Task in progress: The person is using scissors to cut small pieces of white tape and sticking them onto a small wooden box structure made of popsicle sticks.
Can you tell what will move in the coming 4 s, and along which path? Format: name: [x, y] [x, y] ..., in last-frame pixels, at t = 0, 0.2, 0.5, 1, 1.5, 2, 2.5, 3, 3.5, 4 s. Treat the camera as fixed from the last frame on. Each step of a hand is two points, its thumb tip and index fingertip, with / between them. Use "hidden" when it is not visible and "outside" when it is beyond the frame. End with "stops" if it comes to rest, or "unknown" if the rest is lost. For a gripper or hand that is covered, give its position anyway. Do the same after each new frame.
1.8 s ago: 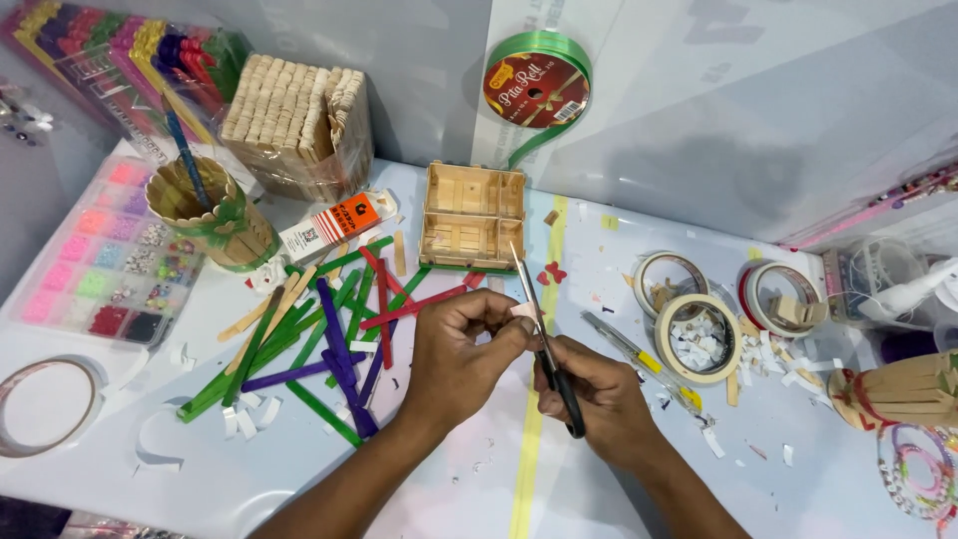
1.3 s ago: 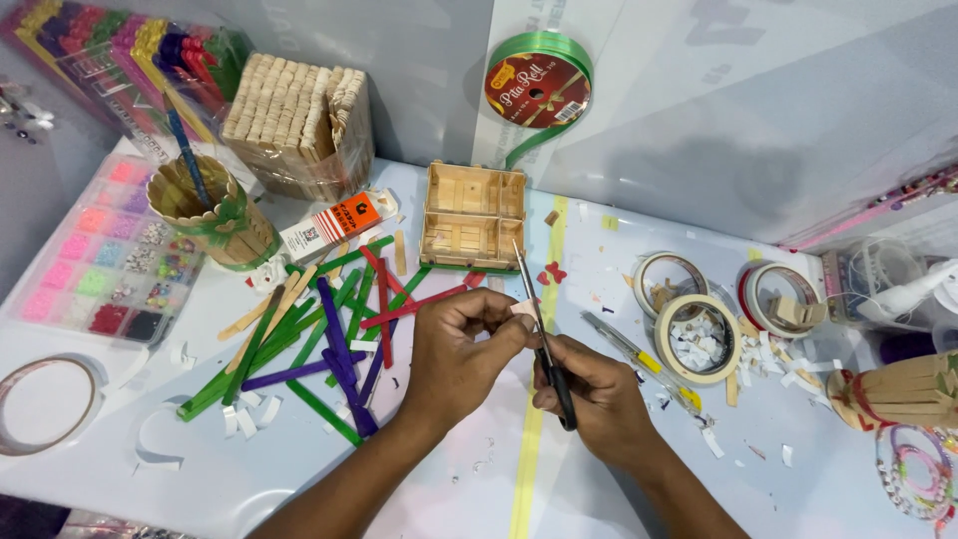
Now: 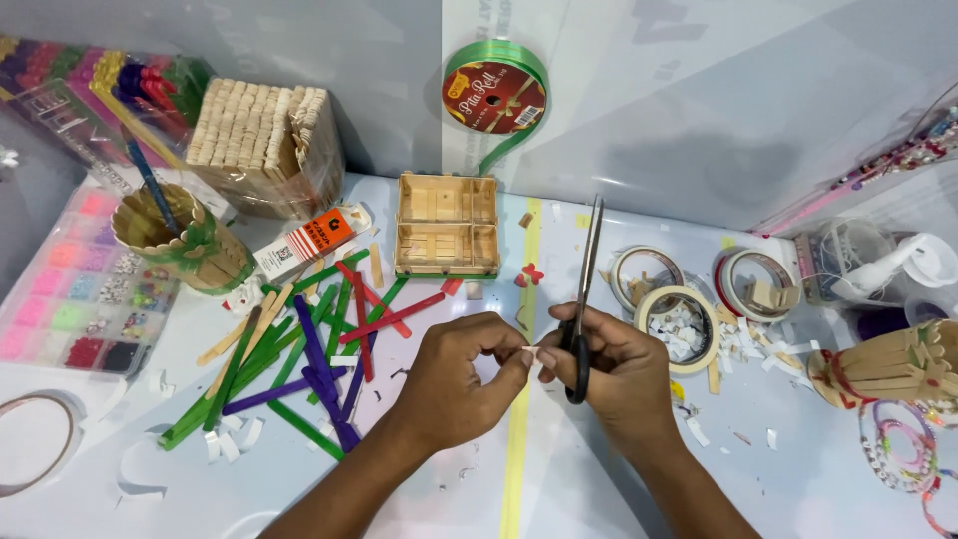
black-handled scissors: [582, 304] [583, 304] [599, 305] [587, 317] [536, 354] [533, 355] [531, 354] [527, 354] stops
small whitish taped piece: [530, 350] [530, 347] [536, 341] [525, 326] [513, 316] [512, 317] [509, 315] [505, 314] stops
left hand: [526, 354]/[526, 369] [527, 352]/[521, 367] [535, 348]/[535, 358] [524, 335]/[522, 345] [513, 326]/[512, 340] [513, 328]/[511, 341] [512, 326]/[511, 339] [508, 325]/[508, 337] stops
right hand: [540, 357]/[549, 317] [539, 351]/[551, 316] [545, 341]/[564, 311] [560, 351]/[553, 312] [527, 402]/[510, 363] [523, 405]/[507, 363] [523, 404]/[505, 362] [517, 401]/[504, 363] stops

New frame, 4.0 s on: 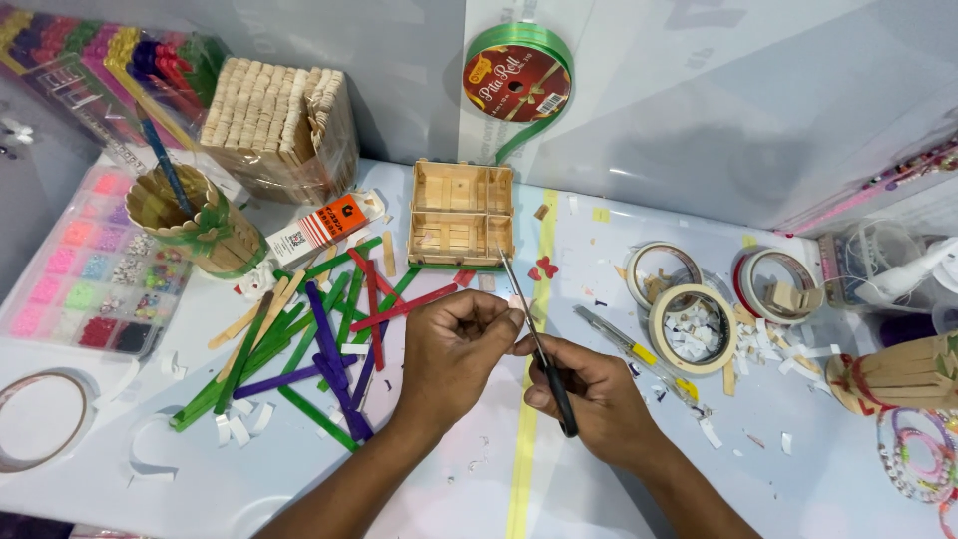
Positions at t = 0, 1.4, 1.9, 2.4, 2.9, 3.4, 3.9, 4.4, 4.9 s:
black-handled scissors: [539, 344] [543, 348] [541, 345] [538, 343] [536, 340] [540, 339] [606, 285] [569, 266] [592, 263]
small whitish taped piece: [516, 302] [519, 307] [517, 305] [515, 303] [513, 301] [518, 303] [521, 302] [533, 314] [536, 300]
right hand: [525, 391]/[514, 353] [529, 394]/[518, 357] [529, 391]/[517, 354] [528, 387]/[515, 355] [528, 385]/[513, 351] [530, 388]/[516, 349] [564, 339]/[569, 304] [537, 329]/[542, 279] [542, 307]/[560, 266]

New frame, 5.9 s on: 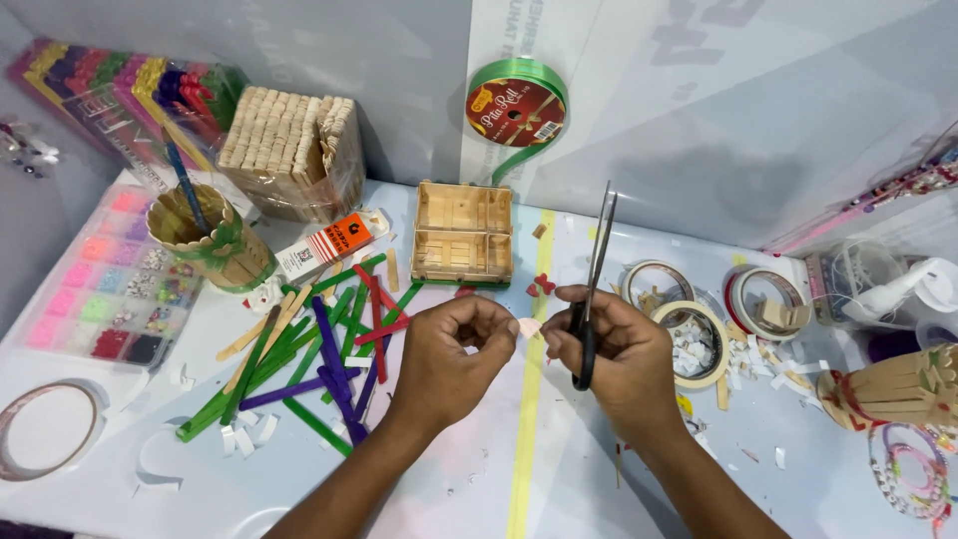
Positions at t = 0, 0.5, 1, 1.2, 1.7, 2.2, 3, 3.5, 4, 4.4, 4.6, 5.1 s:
black-handled scissors: [590, 293] [576, 290] [569, 280] [563, 280] [576, 278] [547, 334] [538, 347] [563, 285] [560, 287] [576, 286] [569, 292] [573, 298]
small whitish taped piece: [528, 326] [531, 336] [536, 333] [535, 335] [511, 319] [506, 303] [515, 316] [529, 343] [528, 326] [529, 318] [529, 323] [533, 333]
left hand: [508, 329]/[512, 332] [510, 321]/[517, 319] [530, 342]/[531, 316] [526, 341]/[528, 310] [504, 326]/[512, 301] [500, 303]/[499, 294] [511, 313]/[507, 307] [522, 347]/[524, 302] [518, 329]/[516, 284] [516, 327]/[510, 284] [519, 321]/[513, 291] [515, 329]/[543, 313]
right hand: [546, 339]/[561, 292] [533, 337]/[543, 295] [533, 333]/[541, 286] [530, 334]/[536, 287] [545, 316]/[554, 278] [531, 381]/[537, 343] [541, 396]/[522, 360] [535, 340]/[545, 291] [526, 340]/[538, 299] [532, 329]/[553, 296] [528, 337]/[545, 305] [538, 345]/[549, 310]

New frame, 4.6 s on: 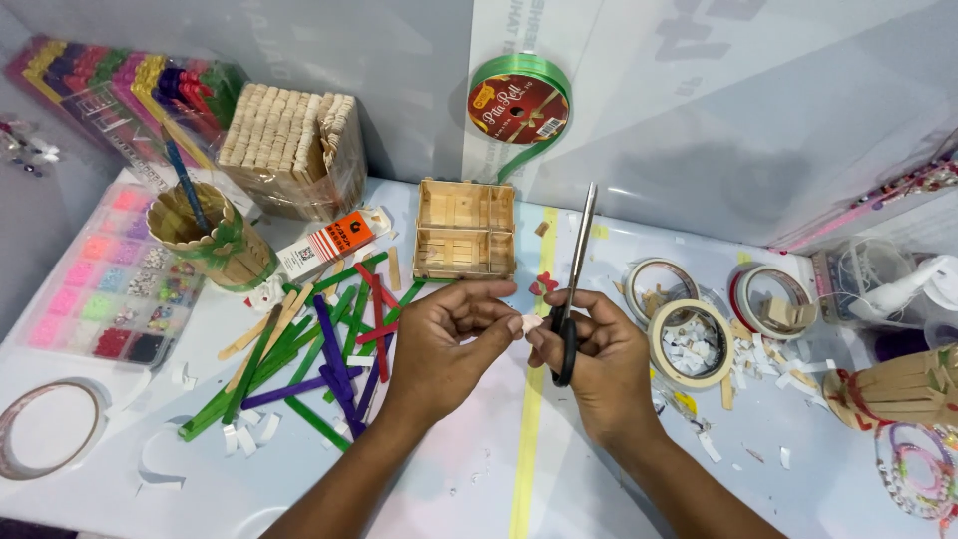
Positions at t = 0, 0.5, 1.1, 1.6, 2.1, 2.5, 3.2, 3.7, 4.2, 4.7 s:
black-handled scissors: [572, 290] [577, 297] [573, 292] [560, 297] [557, 355] [545, 372] [549, 374] [552, 390] stops
small whitish taped piece: [531, 322] [536, 332] [536, 329] [529, 335] [498, 294] [496, 294] [496, 291] [494, 301] [496, 305] [505, 313]
left hand: [521, 321]/[515, 289] [518, 328]/[546, 312] [513, 322]/[548, 321] [520, 325]/[520, 332] [486, 292]/[490, 297] [485, 289]/[486, 296] [479, 285]/[486, 292] [476, 294]/[512, 279] [481, 301]/[516, 285] [488, 307]/[524, 292]
right hand: [531, 336]/[547, 303] [541, 345]/[552, 309] [536, 342]/[549, 307] [529, 349]/[541, 309] [544, 401]/[538, 365] [544, 424]/[534, 386] [554, 429]/[540, 389] [559, 442]/[536, 407] [556, 445]/[536, 410] [566, 442]/[530, 407]

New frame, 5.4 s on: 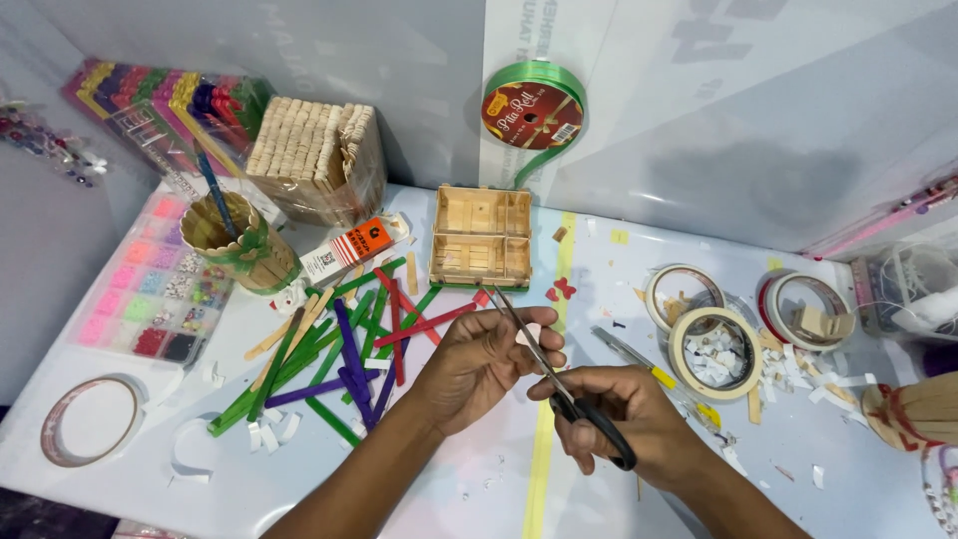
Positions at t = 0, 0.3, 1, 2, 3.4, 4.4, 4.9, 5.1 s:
black-handled scissors: [554, 377] [555, 378] [558, 377] [567, 359] [552, 366] stops
left hand: [510, 327]/[548, 322] [511, 327]/[548, 322] [512, 324]/[551, 319] [515, 311]/[523, 321] [528, 334]/[527, 344] [530, 329]/[525, 340] [529, 329]/[524, 342] [521, 329]/[521, 341]
right hand: [571, 431]/[532, 395] [569, 431]/[533, 395] [570, 429]/[537, 395] [564, 409]/[548, 373] [553, 418]/[536, 386] stops

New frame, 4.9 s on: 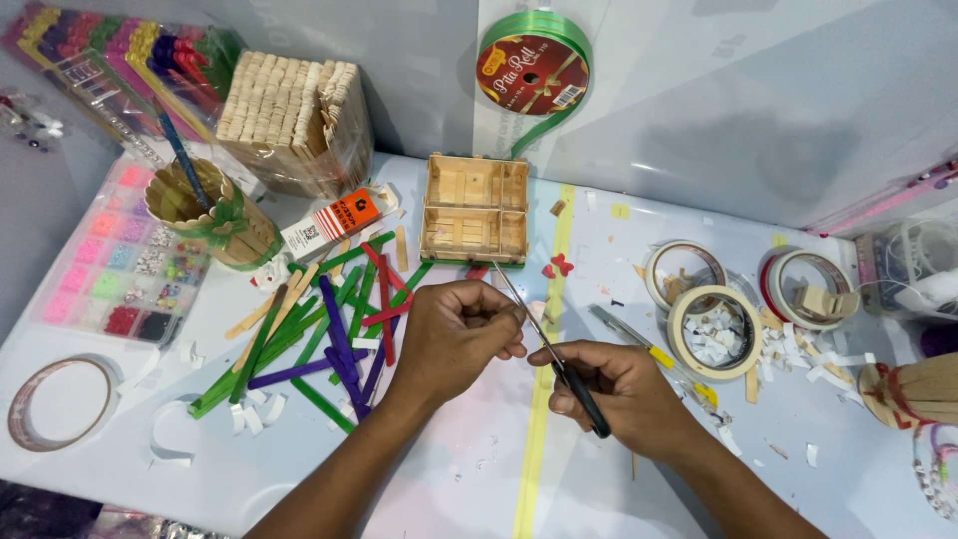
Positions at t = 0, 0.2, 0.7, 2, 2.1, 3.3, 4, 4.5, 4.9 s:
black-handled scissors: [551, 350] [552, 354] [621, 285] [579, 308] [560, 331] [539, 368] stops
small whitish taped piece: [525, 310] [524, 310] [523, 286] [528, 291] [521, 289] [489, 273] [496, 279] [522, 295] [524, 298]
yellow utility knife: [653, 350] [653, 350] [653, 350] [653, 350] [653, 350] [653, 350] [622, 322] [553, 325] [541, 322]
left hand: [526, 310]/[520, 324] [517, 310]/[517, 323] [509, 296]/[510, 301] [523, 296]/[526, 301] [517, 294]/[521, 294] [488, 282]/[490, 276] [494, 287]/[495, 282] [515, 299]/[526, 307] [516, 303]/[527, 307]
right hand: [546, 399]/[531, 364] [552, 402]/[532, 369] [573, 338]/[584, 296] [553, 348]/[546, 311] [538, 373]/[533, 332] [577, 418]/[555, 377] [626, 330]/[644, 352] [563, 340]/[554, 298] [560, 337]/[550, 296]

